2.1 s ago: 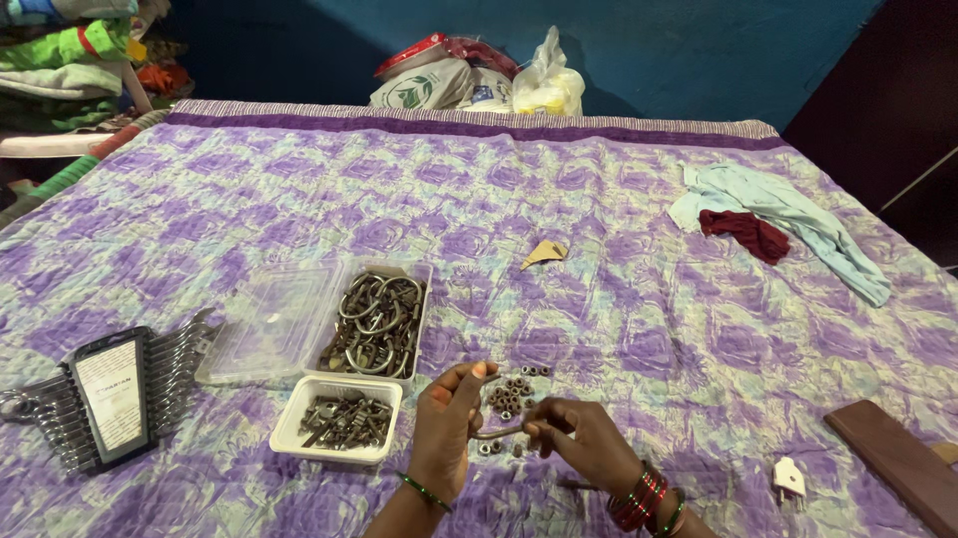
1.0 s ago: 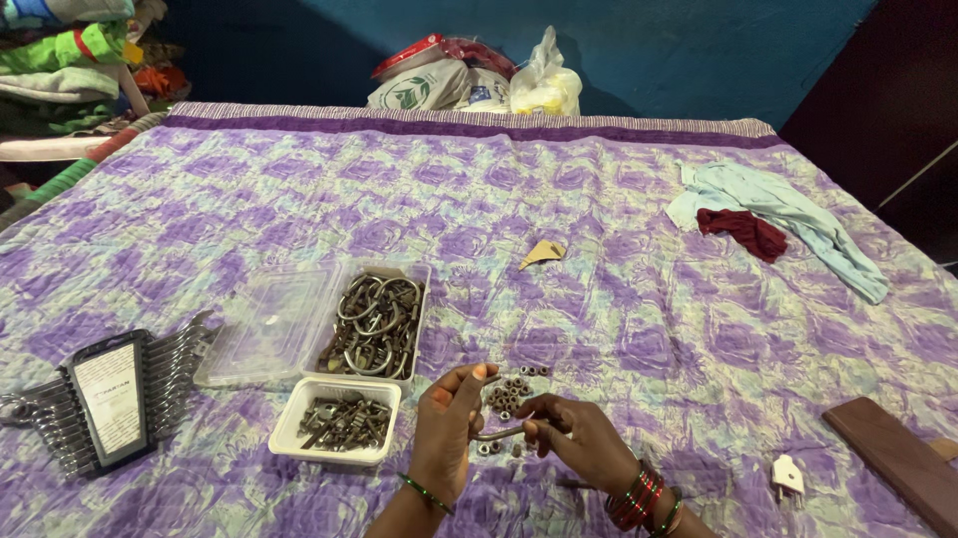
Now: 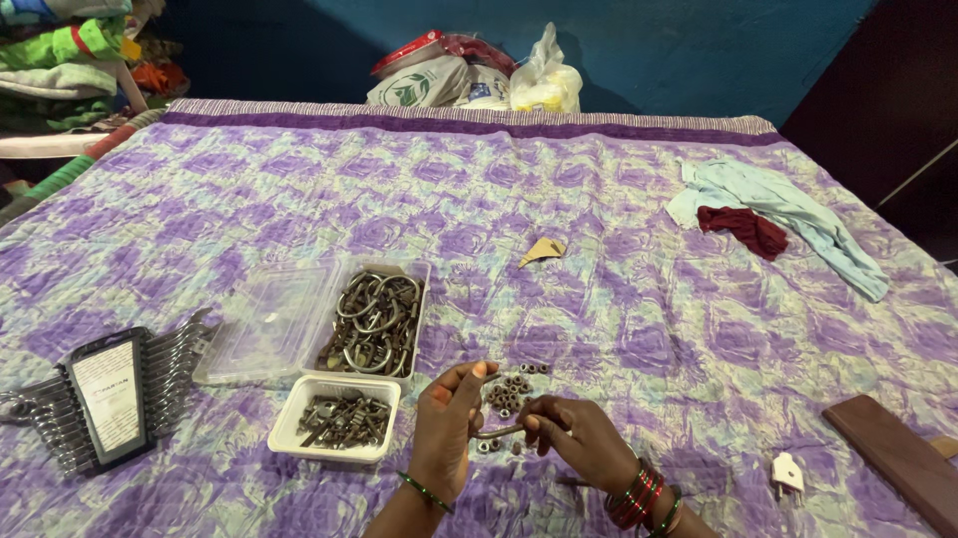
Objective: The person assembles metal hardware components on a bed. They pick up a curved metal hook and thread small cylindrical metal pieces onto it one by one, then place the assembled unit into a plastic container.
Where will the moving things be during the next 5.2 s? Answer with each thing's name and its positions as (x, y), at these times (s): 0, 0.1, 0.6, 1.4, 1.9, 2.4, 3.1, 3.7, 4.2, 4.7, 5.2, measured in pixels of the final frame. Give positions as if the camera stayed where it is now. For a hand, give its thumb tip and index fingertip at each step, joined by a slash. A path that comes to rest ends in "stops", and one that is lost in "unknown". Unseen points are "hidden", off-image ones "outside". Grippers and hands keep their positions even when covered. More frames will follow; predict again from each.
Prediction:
small metal nut: (525, 423) (528, 427) (524, 427) (523, 431) (527, 434) (523, 441) (521, 438) (527, 438) (523, 436) (520, 440) (518, 443)
left hand: (481, 369)/(494, 372) (482, 369)/(495, 373) (481, 371)/(496, 374) (484, 372)/(498, 376) (487, 373)/(499, 379) (489, 374)/(503, 379) (492, 376)/(506, 381) (494, 378)/(507, 383) stops
right hand: (530, 419)/(524, 426) (525, 421)/(528, 441) (525, 427)/(523, 429) (518, 440)/(521, 434) (520, 427)/(525, 444) (515, 441)/(529, 457) (518, 436)/(525, 441) (520, 422)/(525, 452) (519, 431)/(513, 425) (515, 444)/(520, 435) (514, 445)/(515, 447)

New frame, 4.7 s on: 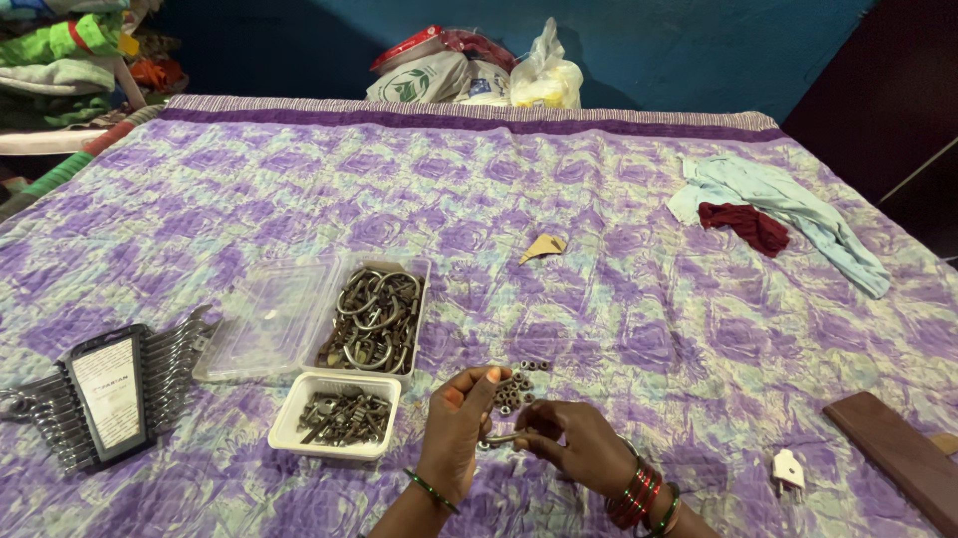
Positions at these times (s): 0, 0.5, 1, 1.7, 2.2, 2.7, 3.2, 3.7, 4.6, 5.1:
right hand: (516, 439)/(521, 430) (515, 440)/(516, 442) (513, 444)/(522, 436) (516, 434)/(523, 451) (515, 439)/(511, 439) (511, 442)/(522, 455) (510, 447)/(520, 465) (514, 438)/(519, 450) (508, 449)/(520, 454) (514, 456)/(526, 460)

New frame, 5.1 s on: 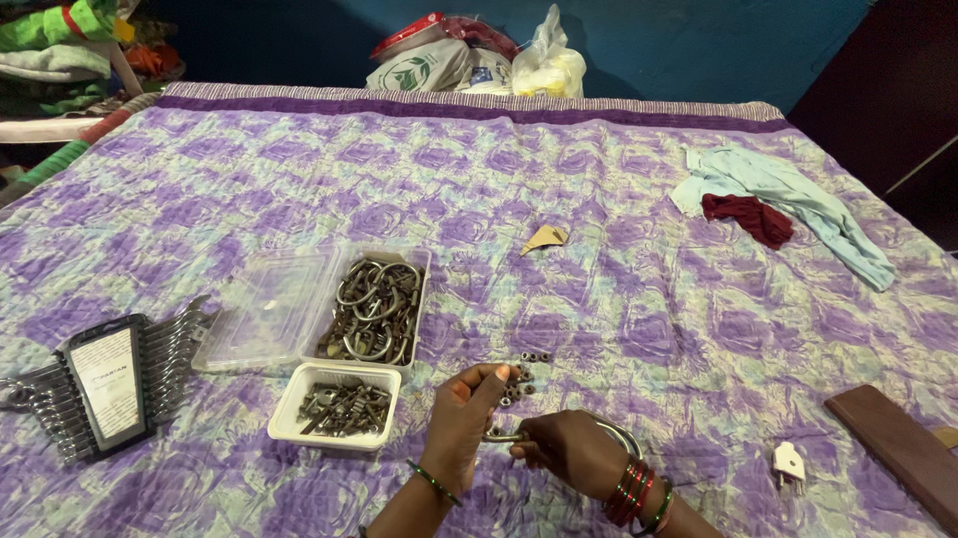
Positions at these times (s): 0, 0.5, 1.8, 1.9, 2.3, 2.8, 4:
right hand: (514, 447)/(526, 451) (512, 439)/(525, 449) (511, 451)/(535, 454) (511, 448)/(528, 455) (510, 448)/(517, 439) (514, 435)/(515, 440) (513, 431)/(513, 429)

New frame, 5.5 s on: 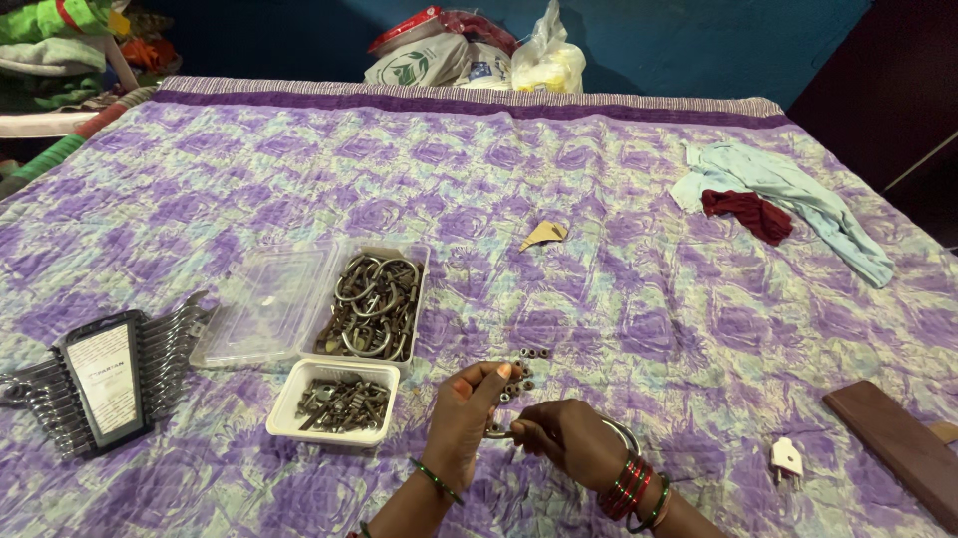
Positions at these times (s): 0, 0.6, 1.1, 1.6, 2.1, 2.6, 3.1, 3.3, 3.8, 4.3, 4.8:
left hand: (505, 369)/(516, 375) (506, 368)/(517, 376) (507, 369)/(519, 376) (509, 373)/(520, 378) (516, 378)/(527, 384) (524, 382)/(532, 380) (485, 360)/(501, 363) (491, 364)/(505, 367) (484, 361)/(498, 365) stops
right hand: (510, 425)/(520, 439) (511, 433)/(511, 428) (509, 439)/(510, 428) (513, 434)/(511, 434) (506, 449)/(508, 439) (527, 421)/(530, 482) (507, 440)/(512, 421) (518, 423)/(525, 440) (519, 419)/(520, 436) (523, 407)/(526, 441) (520, 422)/(513, 412)

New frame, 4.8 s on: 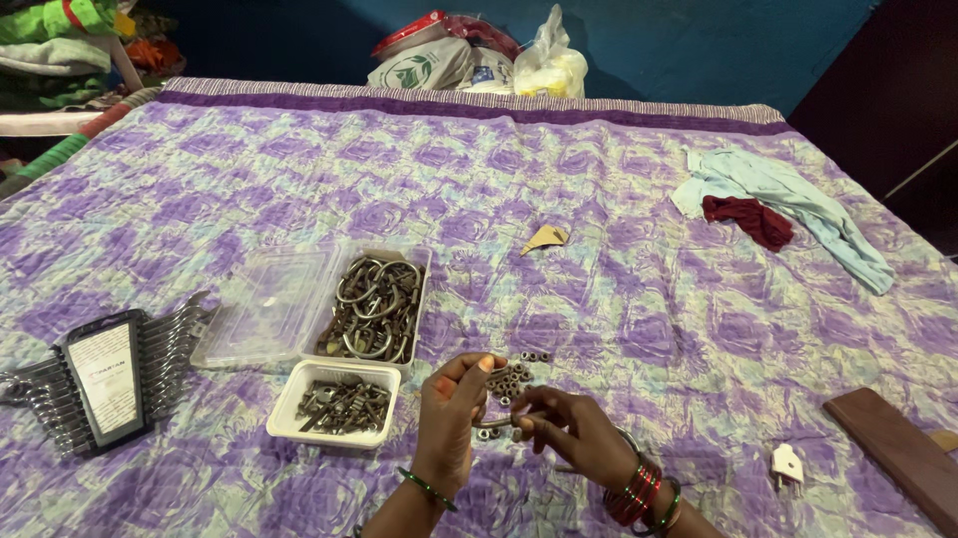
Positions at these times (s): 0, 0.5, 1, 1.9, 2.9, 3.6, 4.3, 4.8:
left hand: (487, 361)/(503, 365) (487, 360)/(502, 365) (489, 359)/(505, 366) (498, 363)/(513, 368) (502, 365)/(514, 372) (508, 368)/(520, 374) stops
right hand: (522, 422)/(516, 412) (517, 435)/(508, 419) (515, 436)/(508, 425) (513, 440)/(514, 432) (512, 438)/(506, 415) (508, 448)/(504, 430) (513, 440)/(504, 422) (516, 440)/(511, 425)

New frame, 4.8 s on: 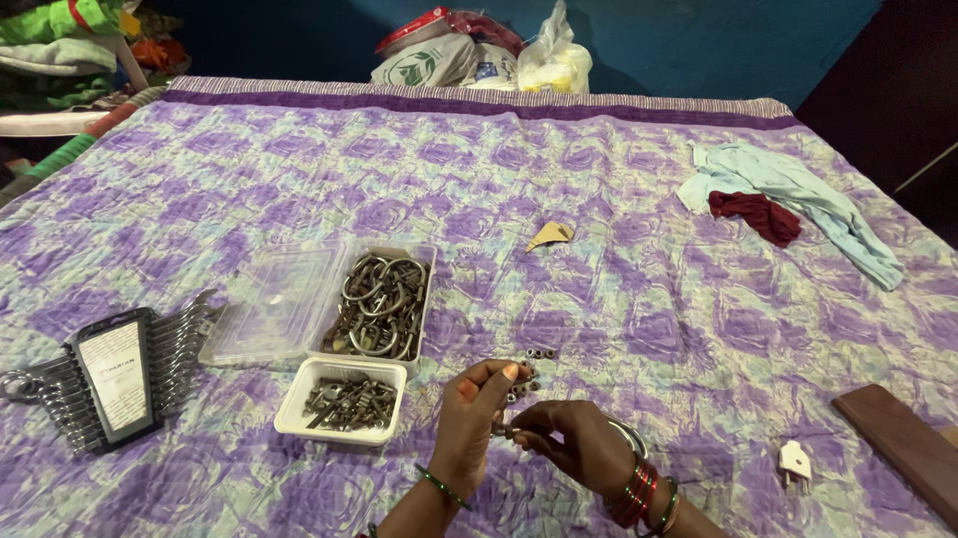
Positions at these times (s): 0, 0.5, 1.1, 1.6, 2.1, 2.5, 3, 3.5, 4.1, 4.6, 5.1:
small metal nut: (509, 432) (511, 429) (513, 433) (516, 434) (515, 432) (515, 433) (513, 432) (516, 439) (515, 434) (522, 437) (529, 441)
left hand: (512, 370)/(524, 374) (509, 370)/(521, 373) (501, 364)/(515, 374) (489, 361)/(503, 369) (492, 362)/(506, 370) (494, 364)/(508, 373) (494, 362)/(508, 373) (501, 366)/(513, 376) (504, 368)/(518, 378) (507, 368)/(519, 378) (514, 374)/(524, 383)
right hand: (516, 440)/(511, 425) (525, 438)/(511, 409) (521, 444)/(507, 416) (527, 446)/(514, 428) (529, 441)/(517, 426) (527, 445)/(515, 428) (523, 444)/(509, 408) (522, 457)/(512, 439) (522, 451)/(506, 415) (525, 453)/(509, 427) (529, 457)/(524, 448)

